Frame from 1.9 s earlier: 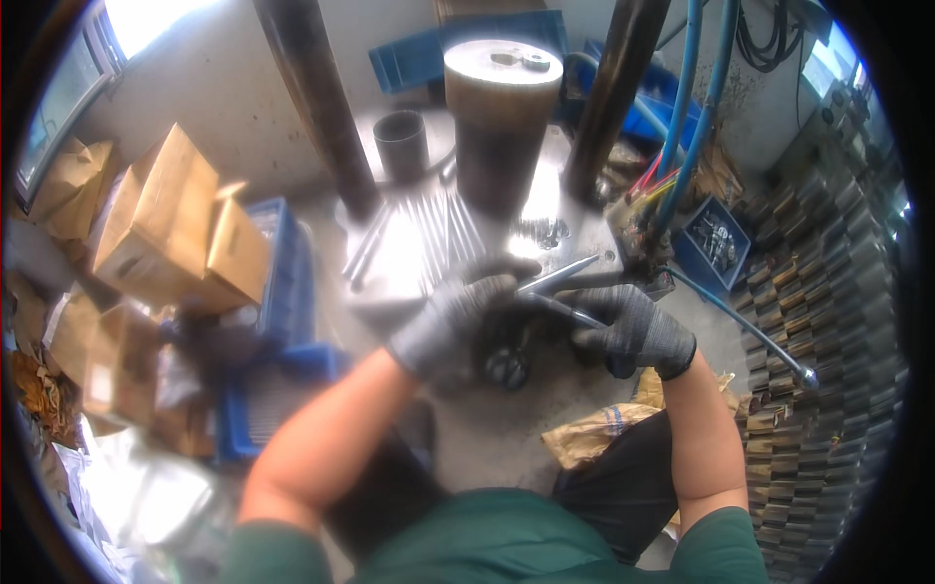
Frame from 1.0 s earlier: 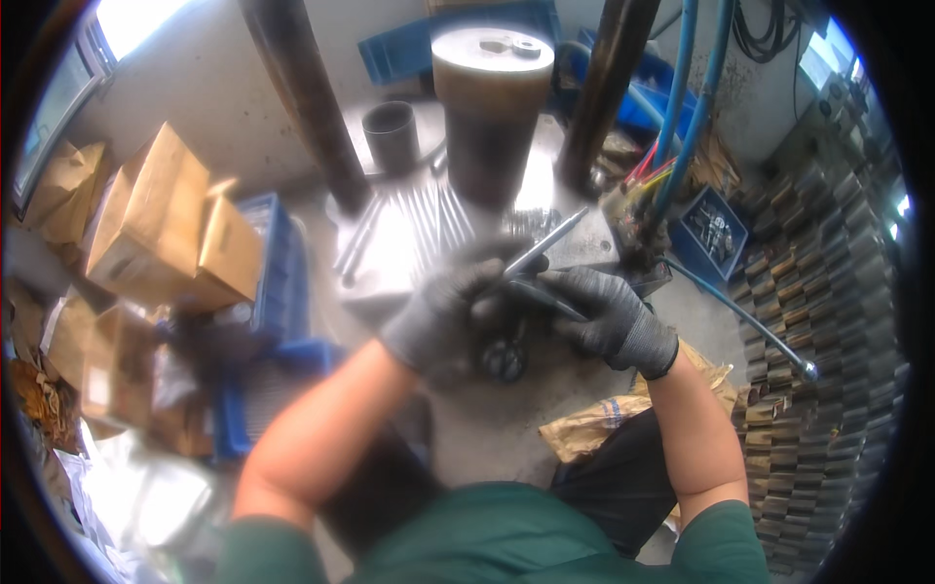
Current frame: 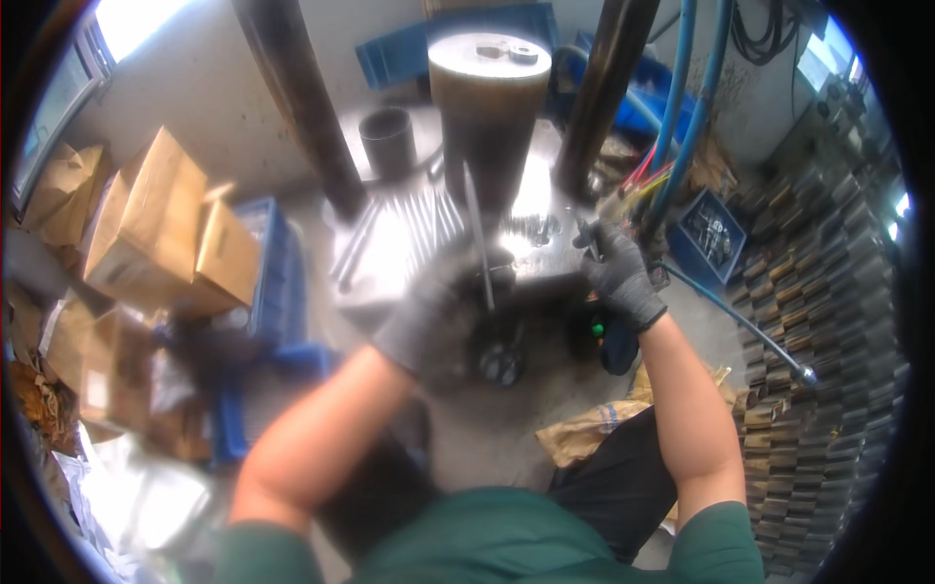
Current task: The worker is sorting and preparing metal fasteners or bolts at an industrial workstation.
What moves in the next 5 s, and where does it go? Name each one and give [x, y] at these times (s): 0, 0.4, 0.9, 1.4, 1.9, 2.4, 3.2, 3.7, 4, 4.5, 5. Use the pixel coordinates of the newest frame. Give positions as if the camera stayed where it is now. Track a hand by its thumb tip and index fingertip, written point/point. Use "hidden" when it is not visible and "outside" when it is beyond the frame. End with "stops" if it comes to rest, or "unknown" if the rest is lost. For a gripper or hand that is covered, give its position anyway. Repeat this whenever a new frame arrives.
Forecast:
metal circlip pliers: [590, 242] [564, 229] [579, 204] [595, 206] [599, 209] [576, 224] [568, 255] [568, 265] [563, 261] [587, 233] [556, 267]
steel shaft: [478, 235] [492, 234] [491, 237] [496, 246] [498, 250] [499, 244] [527, 256] [530, 262] [518, 257] [476, 240] [452, 243]
left hand: [479, 250]/[488, 227] [480, 256]/[496, 246] [490, 264]/[497, 251] [490, 264]/[491, 249] [494, 264]/[494, 249] [528, 279]/[512, 257] [541, 296]/[531, 264] [525, 289]/[524, 273] [526, 290]/[523, 282] [507, 266]/[503, 265] [487, 264]/[481, 268]
right hand: [582, 255]/[584, 238] [561, 231]/[565, 219] [570, 217]/[576, 206] [580, 219]/[586, 208] [584, 221]/[591, 214] [551, 248]/[558, 204] [535, 277]/[536, 235] [539, 282]/[537, 261] [541, 285]/[537, 246] [582, 245]/[586, 229] [563, 290]/[556, 233]

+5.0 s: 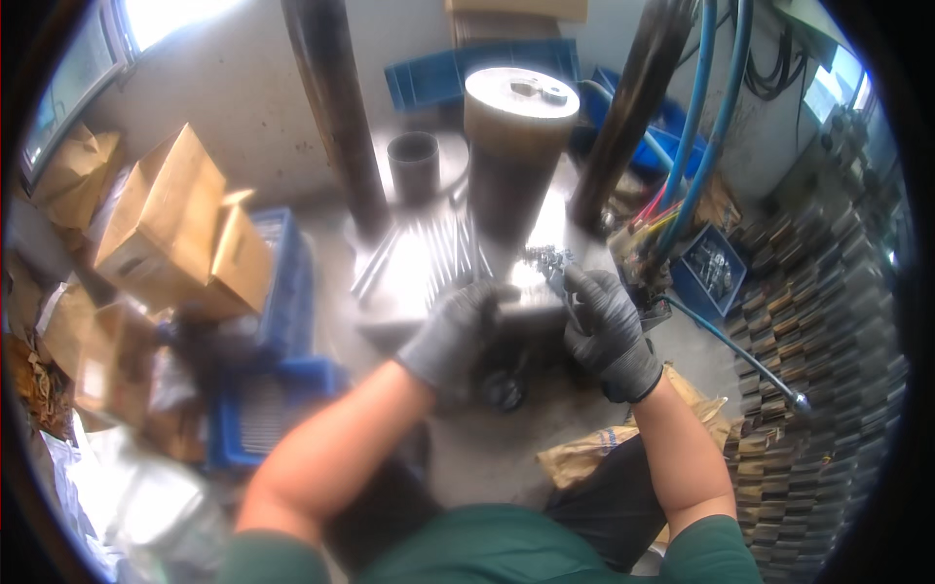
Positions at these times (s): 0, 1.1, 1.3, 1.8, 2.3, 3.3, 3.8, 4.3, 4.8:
metal circlip pliers: [570, 298] [593, 292] [599, 293] [587, 327] [582, 342] [624, 320] [623, 317] [617, 315] [615, 304]
steel shaft: [475, 270] [508, 268] [516, 276] [546, 305] [547, 318] [510, 294] [389, 232] hidden hidden
left hand: [507, 292]/[501, 295] [497, 280]/[504, 268] [505, 291]/[509, 269] [527, 313]/[537, 296] [535, 311]/[549, 318] [499, 286]/[527, 295] [396, 237]/[395, 215] [397, 261]/[394, 247] [403, 269]/[398, 252]
right hand: [575, 320]/[572, 266] [584, 310]/[581, 277] [589, 309]/[586, 274] [589, 346]/[573, 310] [583, 363]/[568, 322] [614, 344]/[604, 326] [614, 343]/[606, 332] [611, 340]/[601, 324] [606, 325]/[600, 304]

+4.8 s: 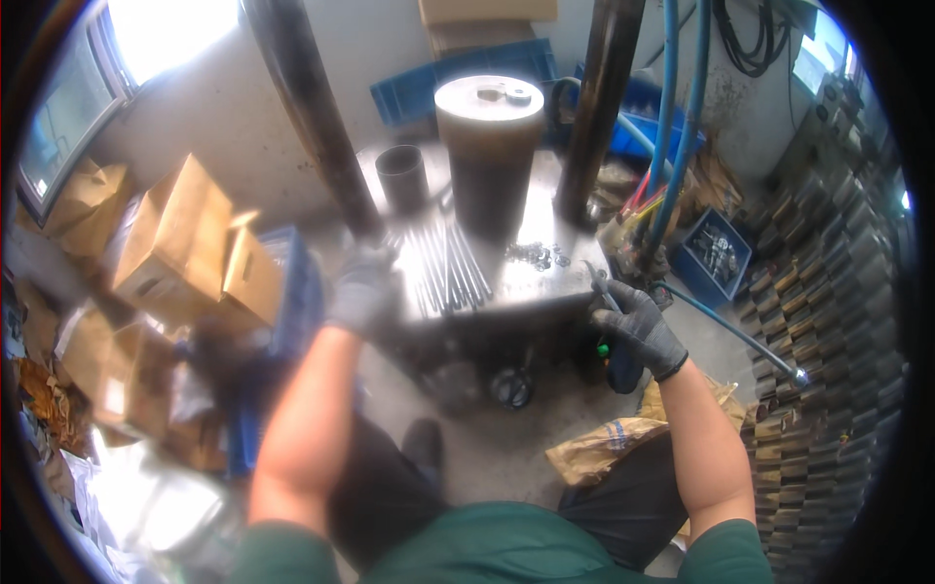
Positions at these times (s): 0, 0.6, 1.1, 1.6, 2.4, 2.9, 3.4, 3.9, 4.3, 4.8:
metal circlip pliers: [605, 293] [582, 298] [583, 285] [606, 276] [579, 289] [566, 312] [563, 314] [598, 285] [609, 298] [573, 326]
steel shaft: hidden hidden hidden hidden [524, 287] [475, 277] [480, 272] [517, 282] [522, 290] [535, 300]
left hand: [399, 275]/[394, 259] [410, 305]/[405, 253] [379, 241]/[372, 215] [439, 249]/[434, 245] [549, 308]/[548, 309] [503, 276]/[517, 281] [500, 280]/[510, 290] [504, 295]/[505, 290] [510, 307]/[510, 289] [509, 301]/[526, 293]
right hand: [597, 315]/[591, 294] [589, 306]/[581, 287] [592, 292]/[590, 282] [587, 289]/[589, 261] [556, 312]/[560, 280] [581, 323]/[556, 288] [579, 320]/[551, 293] [591, 306]/[588, 270] [610, 325]/[594, 285] [575, 350]/[556, 312]

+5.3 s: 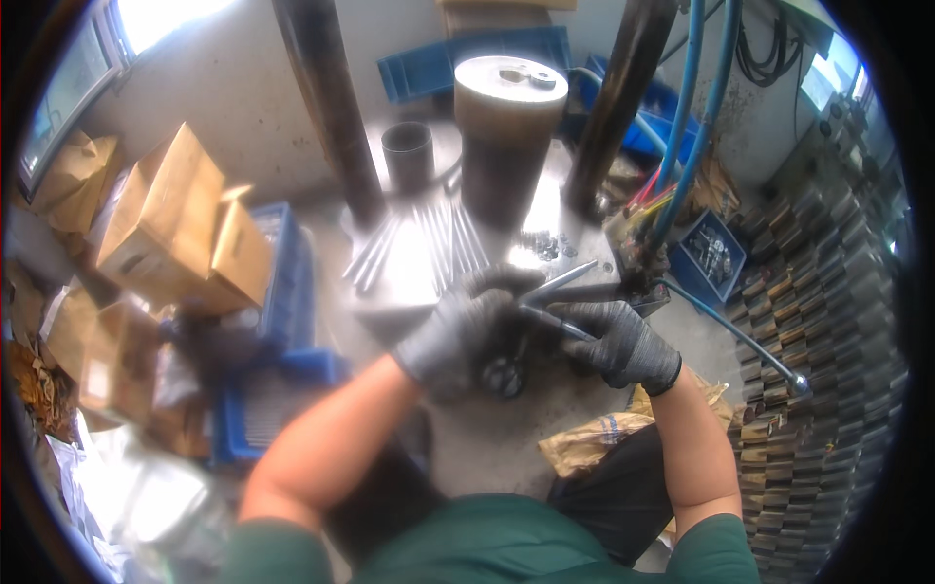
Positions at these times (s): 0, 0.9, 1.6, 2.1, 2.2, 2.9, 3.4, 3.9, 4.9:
metal circlip pliers: [562, 324] [564, 319] [587, 277] [582, 255] [581, 252] [598, 237] [565, 278] [555, 299] [598, 277]
steel shaft: [546, 288] [530, 267] [480, 222] [490, 235] [495, 238] [493, 242] [515, 261] [477, 255] [500, 242]
left hand: [522, 290]/[543, 281] [504, 276]/[529, 258] [490, 261]/[490, 236] [501, 272]/[500, 262] [504, 274]/[505, 266] [497, 278]/[499, 273] [530, 290]/[528, 292] [498, 272]/[493, 278] [495, 266]/[503, 259]
right hand: [568, 350]/[547, 312] [565, 353]/[538, 318] [590, 289]/[581, 266] [582, 263]/[585, 252] [579, 257]/[585, 249] [572, 252]/[578, 243] [540, 294]/[541, 264] [565, 309]/[550, 267] [590, 289]/[590, 256]

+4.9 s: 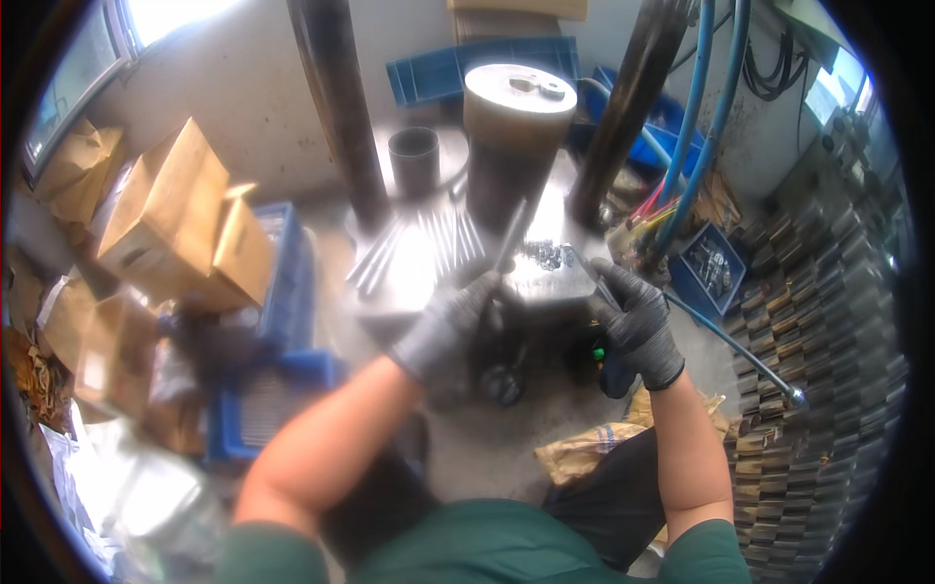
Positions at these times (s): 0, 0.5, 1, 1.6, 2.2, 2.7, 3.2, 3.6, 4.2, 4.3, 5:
metal circlip pliers: [602, 288] [607, 290] [576, 325] [569, 329] [580, 313] [597, 295] [583, 274] [572, 267] [597, 263] [595, 266] [609, 285]
steel shaft: [505, 250] [527, 276] [539, 299] [525, 293] [388, 236] hidden hidden hidden hidden hidden hidden
left hand: [500, 274]/[508, 267] [512, 293]/[512, 275] [526, 298]/[538, 293] [513, 283]/[527, 305] [390, 250]/[402, 220] [389, 258]/[385, 242] [429, 268]/[423, 241] [426, 273]/[421, 251] [393, 242]/[392, 202] [385, 226]/[380, 191] [460, 247]/[455, 240]
right hand: [593, 300]/[594, 267] [602, 308]/[600, 273] [583, 347]/[563, 309] [566, 355]/[549, 314] [575, 338]/[566, 301] [586, 314]/[584, 284] [584, 289]/[577, 268] [578, 277]/[572, 256] [596, 271]/[600, 260] [596, 274]/[599, 264] [589, 302]/[596, 294]

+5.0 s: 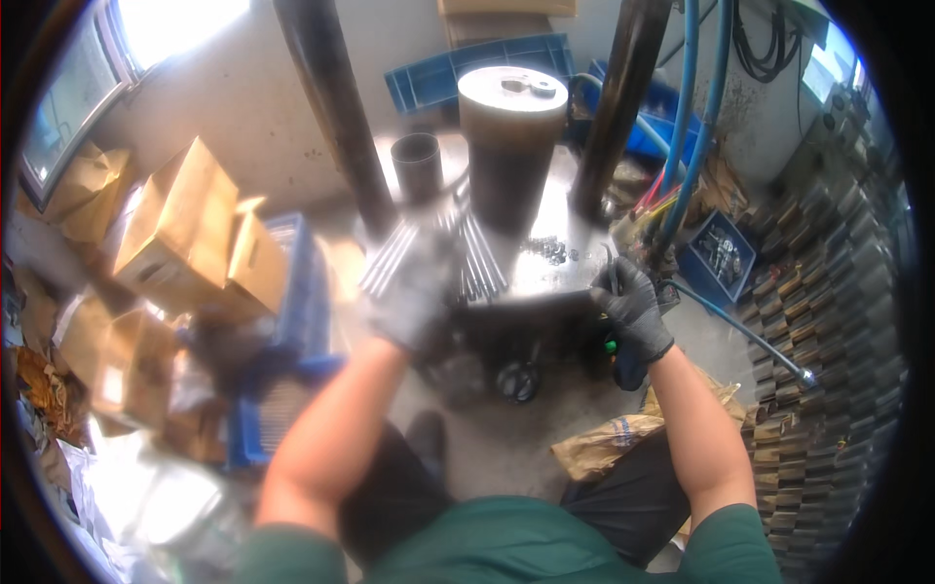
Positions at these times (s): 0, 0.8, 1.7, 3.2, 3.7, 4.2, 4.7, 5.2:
metal circlip pliers: [612, 276] [590, 291] [570, 308] [585, 314] [570, 327] [562, 329] [589, 305] [592, 284]
steel shaft: hidden [529, 284] [493, 271] [550, 282] [556, 291] [553, 289] [512, 267] [496, 245]
left hand: [462, 248]/[457, 242] [556, 297]/[555, 301] [519, 276]/[518, 279] [533, 300]/[544, 285] [525, 296]/[541, 288] [516, 307]/[541, 286] [489, 270]/[512, 258] [496, 268]/[499, 245]
right hand: [593, 294]/[599, 286] [565, 306]/[570, 286] [580, 314]/[560, 284] [585, 339]/[565, 301] [576, 350]/[552, 317] [569, 352]/[547, 316] [587, 333]/[574, 304] [599, 295]/[591, 272]

